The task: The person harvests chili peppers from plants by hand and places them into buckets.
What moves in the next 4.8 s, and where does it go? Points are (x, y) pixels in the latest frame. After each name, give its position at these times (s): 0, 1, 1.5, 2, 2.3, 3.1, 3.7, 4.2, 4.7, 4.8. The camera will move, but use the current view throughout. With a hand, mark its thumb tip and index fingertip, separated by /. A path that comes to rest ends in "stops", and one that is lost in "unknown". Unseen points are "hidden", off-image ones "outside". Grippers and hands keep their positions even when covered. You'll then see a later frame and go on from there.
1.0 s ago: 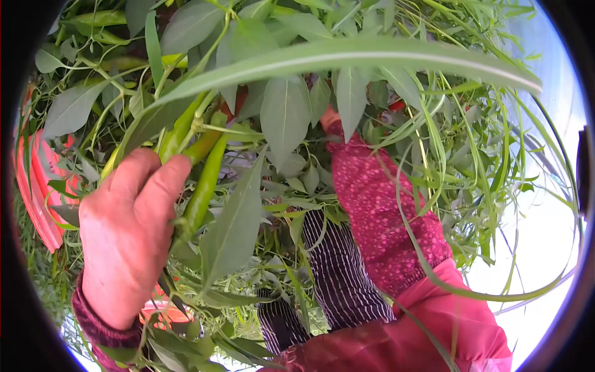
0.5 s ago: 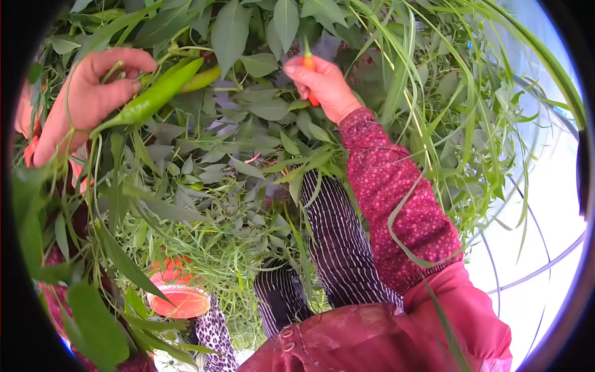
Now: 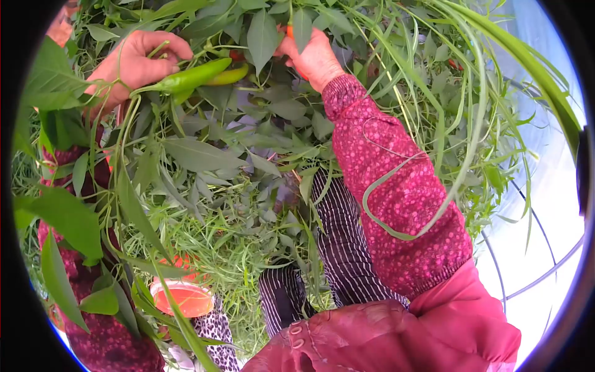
bunch of red chili peppers: (289, 33) (444, 107) (387, 116) (394, 113) (416, 149) (424, 107) (392, 94) (392, 87) (485, 74) (476, 76)
bunch of red chili peppers: hidden hidden hidden (244, 106) (274, 81) (340, 137) (335, 144) (359, 132) (421, 100) (462, 124)
left hand: (174, 70)/(187, 60) (181, 79)/(191, 60) (184, 96)/(196, 70) (322, 104)/(319, 98) (372, 116)/(371, 115) (386, 141)/(383, 135) (383, 155)/(385, 151) (359, 135)/(362, 120) (416, 26)/(408, 33) (431, 6)/(421, 10)
right hand: (276, 45)/(276, 36) (429, 82)/(428, 74) (383, 120)/(383, 111) (403, 138)/(401, 138) (410, 148)/(410, 136) (418, 92)/(410, 88) (383, 79)/(377, 72) (397, 68)/(388, 62) (511, 61)/(495, 48) (505, 56)/(487, 43)

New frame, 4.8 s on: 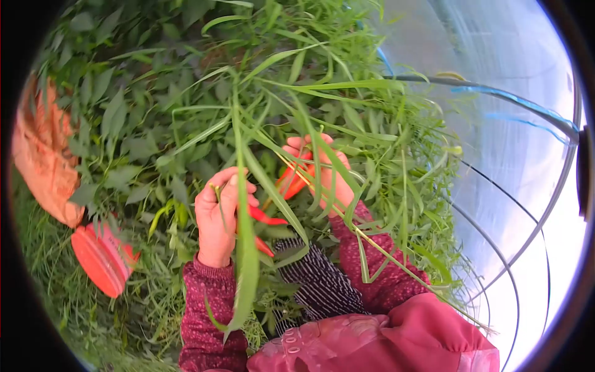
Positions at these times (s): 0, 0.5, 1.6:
bunch of red chili peppers: (293, 179) (228, 295) (97, 281)
bunch of red chili peppers: (262, 226) (235, 335) hidden
left hand: (237, 182)/(242, 174) (236, 298)/(214, 274) (93, 287)/(90, 286)
right hand: (323, 141)/(309, 138) (238, 261)/(234, 259) (213, 251)/(201, 232)

